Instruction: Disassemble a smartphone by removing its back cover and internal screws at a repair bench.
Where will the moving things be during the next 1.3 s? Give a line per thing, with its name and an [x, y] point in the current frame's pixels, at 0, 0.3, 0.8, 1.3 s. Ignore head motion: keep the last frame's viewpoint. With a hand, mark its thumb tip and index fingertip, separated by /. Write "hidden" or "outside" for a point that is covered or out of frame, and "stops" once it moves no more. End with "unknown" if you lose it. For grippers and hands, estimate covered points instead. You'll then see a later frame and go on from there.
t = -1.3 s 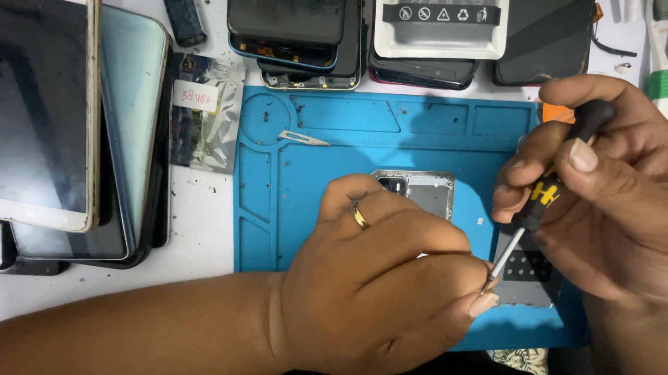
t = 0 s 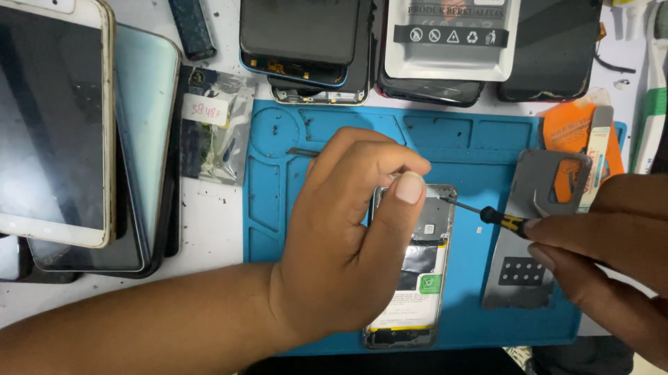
black and yellow precision screwdriver: [503, 220] [500, 220] [478, 216] [476, 203]
right hand: [578, 250]/[551, 208] [531, 272]/[522, 217] [506, 253]/[504, 236] [477, 224]/[550, 227]

